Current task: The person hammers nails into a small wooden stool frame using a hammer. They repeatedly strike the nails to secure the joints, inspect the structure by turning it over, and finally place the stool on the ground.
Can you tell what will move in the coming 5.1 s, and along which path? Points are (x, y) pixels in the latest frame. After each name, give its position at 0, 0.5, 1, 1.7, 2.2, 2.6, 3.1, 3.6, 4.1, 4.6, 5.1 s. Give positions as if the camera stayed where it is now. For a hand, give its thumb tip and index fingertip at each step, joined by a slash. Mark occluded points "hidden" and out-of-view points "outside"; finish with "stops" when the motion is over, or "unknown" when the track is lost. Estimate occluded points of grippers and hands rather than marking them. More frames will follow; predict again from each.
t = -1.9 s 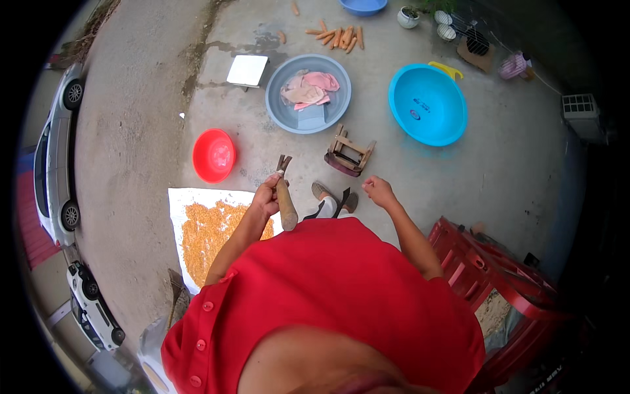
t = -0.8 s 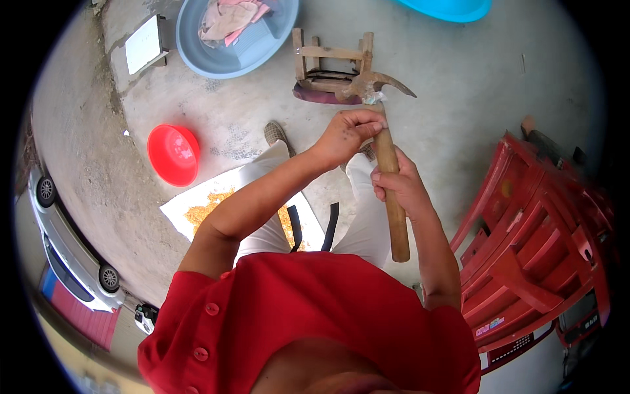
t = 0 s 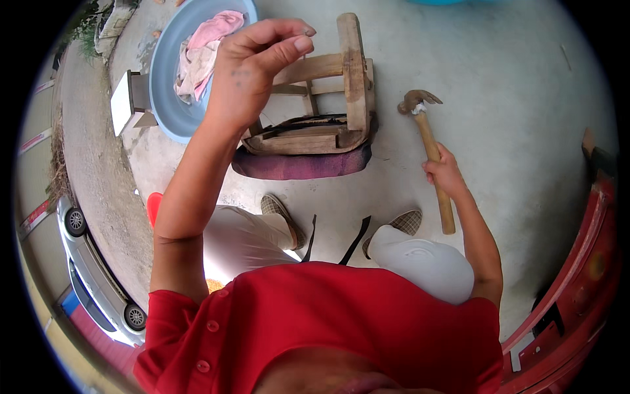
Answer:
claw hammer with wooden handle: (430, 145) (423, 146) (423, 148) (422, 148) (429, 145) (470, 104) (457, 114) (461, 114) (457, 103) (463, 110) (465, 113)
small wooden stool with purple cushion: (310, 110) (310, 110) (308, 109) (308, 107) (306, 105) (313, 104) (317, 104) stops
small metal nail: (313, 36) (346, 57) (341, 51) (345, 48) (351, 54) (364, 55) hidden hidden hidden (382, 53) (380, 51)
left hand: (304, 42)/(309, 35) (338, 48)/(341, 49) (337, 55)/(342, 53) (346, 54)/(350, 53) (352, 60)/(350, 58) (357, 60)/(354, 54) (364, 58)/(357, 53) (368, 61)/(363, 55) (368, 58)/(363, 56) (376, 59)/(370, 56) (372, 59)/(368, 57)
right hand: (425, 164)/(424, 148) (420, 167)/(421, 146) (418, 169)/(419, 150) (416, 168)/(419, 147) (422, 163)/(427, 157) (454, 159)/(463, 150) (450, 178)/(463, 168) (450, 174)/(463, 169) (445, 169)/(459, 162) (452, 174)/(465, 169) (450, 177)/(463, 171)

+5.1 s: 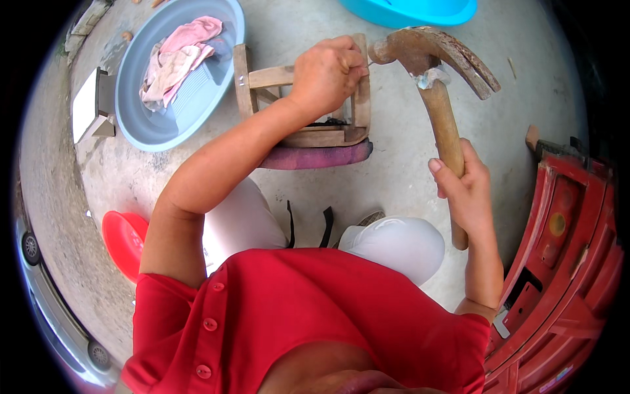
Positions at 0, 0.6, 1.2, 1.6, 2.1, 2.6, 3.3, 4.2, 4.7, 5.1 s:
claw hammer with wooden handle: (440, 111) (456, 108) (433, 114) (442, 114) (438, 135) (427, 146) (419, 132) (445, 113) (435, 111) (436, 114)
small wooden stool with purple cushion: (306, 107) (304, 108) (304, 108) (305, 108) (320, 109) (329, 112) (342, 102) (308, 103) stops
small metal nail: (370, 64) hidden hidden (360, 65) (345, 60) (332, 54) (346, 59) (364, 66) (364, 66) hidden
left hand: (363, 69)/(360, 68) (362, 70)/(356, 68) (359, 71)/(356, 66) (357, 70)/(357, 62) (344, 69)/(350, 58) (337, 64)/(336, 42) (356, 68)/(363, 48) (367, 75)/(360, 66) (367, 76)/(364, 62) (366, 79)/(360, 60)
right hand: (432, 158)/(439, 155) (437, 158)/(445, 156) (427, 163)/(434, 159) (432, 164)/(439, 158) (432, 165)/(434, 167) (424, 171)/(428, 174) (417, 158)/(420, 160) (439, 162)/(445, 147) (437, 160)/(444, 152) (441, 162)/(449, 153)

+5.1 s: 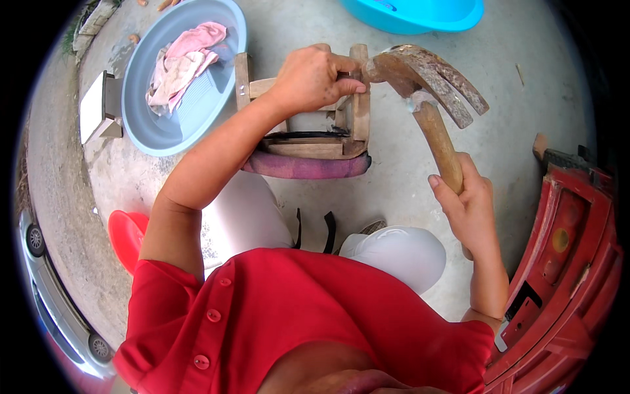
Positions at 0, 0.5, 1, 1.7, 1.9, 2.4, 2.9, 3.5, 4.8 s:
claw hammer with wooden handle: (433, 128) (448, 122) (453, 123) (453, 130) (450, 131) (440, 128) (451, 127) (479, 114) (484, 104)
left hand: (362, 90)/(358, 70) (351, 92)/(363, 57) (349, 89)/(365, 53) (359, 79)/(363, 74) (358, 81)/(362, 78) (358, 84)/(363, 82) (354, 82)/(360, 79) (356, 61)/(352, 58) (368, 58)/(354, 62)
right hand: (436, 178)/(446, 168) (441, 176)/(451, 171) (446, 176)/(456, 175) (444, 183)/(452, 179) (442, 183)/(449, 178) (435, 179)/(445, 174) (447, 180)/(458, 177) (461, 174)/(474, 171) (459, 166)/(470, 165)

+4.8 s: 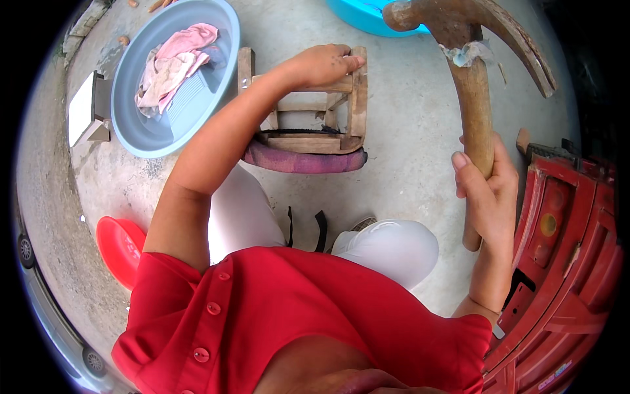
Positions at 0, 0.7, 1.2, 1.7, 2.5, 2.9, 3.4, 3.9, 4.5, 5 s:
claw hammer with wooden handle: (474, 98) (437, 127) (432, 127) (431, 129) (513, 117) (465, 115) (454, 117) (437, 139) (394, 181) (387, 181)
small wooden stool with purple cushion: (304, 111) (307, 113) (308, 111) (306, 111) (305, 112) (304, 112) (305, 111) (307, 113) (307, 119) (313, 133)
left hand: (363, 59)/(347, 63) (366, 63)/(352, 60) (368, 63)/(354, 55) (367, 63)/(353, 55) (366, 62)/(352, 55) (368, 62)/(352, 54) (366, 61)/(352, 54) (367, 62)/(352, 55) (337, 61)/(331, 60) (313, 73)/(316, 63)
right hand: (453, 154)/(462, 154) (435, 174)/(446, 174) (436, 169)/(448, 172) (434, 169)/(445, 169) (459, 162)/(469, 160) (449, 165)/(458, 166) (443, 164)/(453, 166) (435, 177)/(444, 179) (389, 195)/(393, 197) (383, 196)/(389, 193)

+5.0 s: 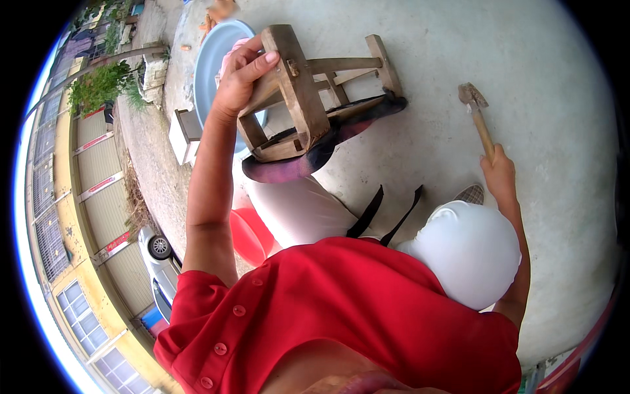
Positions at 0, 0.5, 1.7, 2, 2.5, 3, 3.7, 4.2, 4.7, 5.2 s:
small wooden stool with purple cushion: (310, 106) (314, 101) (300, 98) stops
small metal nail: hidden hidden hidden hidden (271, 71) (284, 73) (275, 65) (315, 54) (303, 47) (292, 40)
left hand: (275, 53)/(289, 38) (290, 44)/(301, 31) (241, 55)/(248, 40) (246, 60)/(252, 50) (258, 60)/(268, 47) (271, 58)/(280, 45) (271, 61)/(279, 56) (298, 64)/(310, 56) (296, 45)/(299, 37) (286, 48)/(289, 43)

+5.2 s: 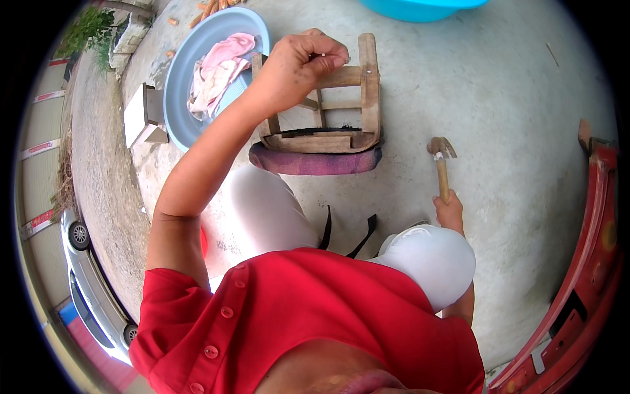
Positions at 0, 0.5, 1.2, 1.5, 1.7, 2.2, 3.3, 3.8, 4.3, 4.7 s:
claw hammer with wooden handle: (443, 180) (442, 179) (441, 180) (442, 181) (441, 181) (441, 181) (475, 127) (460, 137) (476, 118) (464, 124)
small metal nail: (345, 59) (357, 66) (361, 72) (364, 71) (366, 70) (367, 68) (380, 75) (382, 74) hidden hidden
left hand: (337, 64)/(340, 60) (354, 65)/(356, 67) (355, 72)/(357, 70) (357, 72)/(359, 70) (357, 72)/(359, 70) (359, 70)/(360, 67) (374, 80)/(374, 74) stops
right hand: (435, 197)/(441, 200) (435, 197)/(440, 199) (434, 198)/(440, 199) (434, 198)/(440, 199) (434, 198)/(440, 199) (434, 198)/(440, 199) (464, 174)/(474, 172) (458, 179)/(471, 180) (466, 176)/(479, 173) (459, 178)/(473, 173)

